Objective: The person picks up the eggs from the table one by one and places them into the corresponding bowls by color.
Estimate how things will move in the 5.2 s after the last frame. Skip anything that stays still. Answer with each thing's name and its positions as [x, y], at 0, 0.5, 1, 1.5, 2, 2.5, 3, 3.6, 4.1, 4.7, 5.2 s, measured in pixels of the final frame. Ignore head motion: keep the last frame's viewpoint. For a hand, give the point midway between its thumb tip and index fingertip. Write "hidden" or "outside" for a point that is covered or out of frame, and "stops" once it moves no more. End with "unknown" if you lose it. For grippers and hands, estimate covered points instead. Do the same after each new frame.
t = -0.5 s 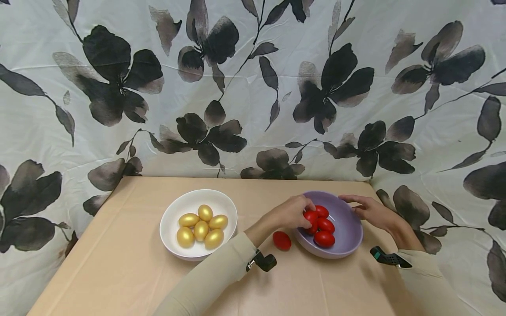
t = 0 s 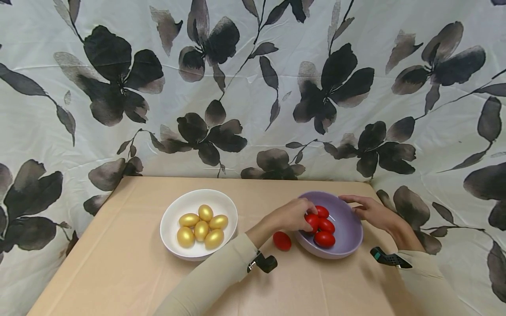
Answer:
red egg: [282, 241] [282, 241] [282, 241] [282, 241] [282, 241] [282, 241] [282, 241] [284, 240] [285, 239] [283, 237] [280, 229]
left hand: [314, 223] [315, 226] [316, 227] [304, 211] [292, 212] [287, 223] [287, 234] [283, 239] [285, 240] [284, 240] [279, 232]

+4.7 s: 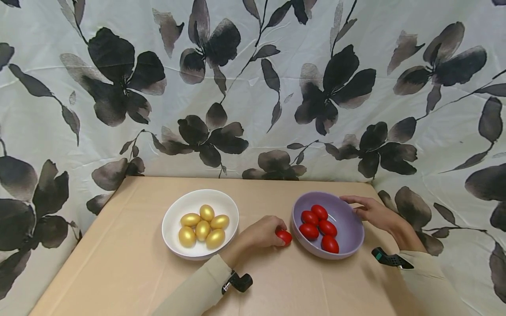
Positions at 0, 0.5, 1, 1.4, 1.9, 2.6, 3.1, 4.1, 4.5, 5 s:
red egg: [284, 237] [280, 229] [279, 221] [285, 216] [294, 214] [304, 214] [310, 216] [314, 216] stops
left hand: [284, 240] [280, 232] [280, 225] [286, 218] [296, 217] [306, 217] [311, 219] [317, 220] stops

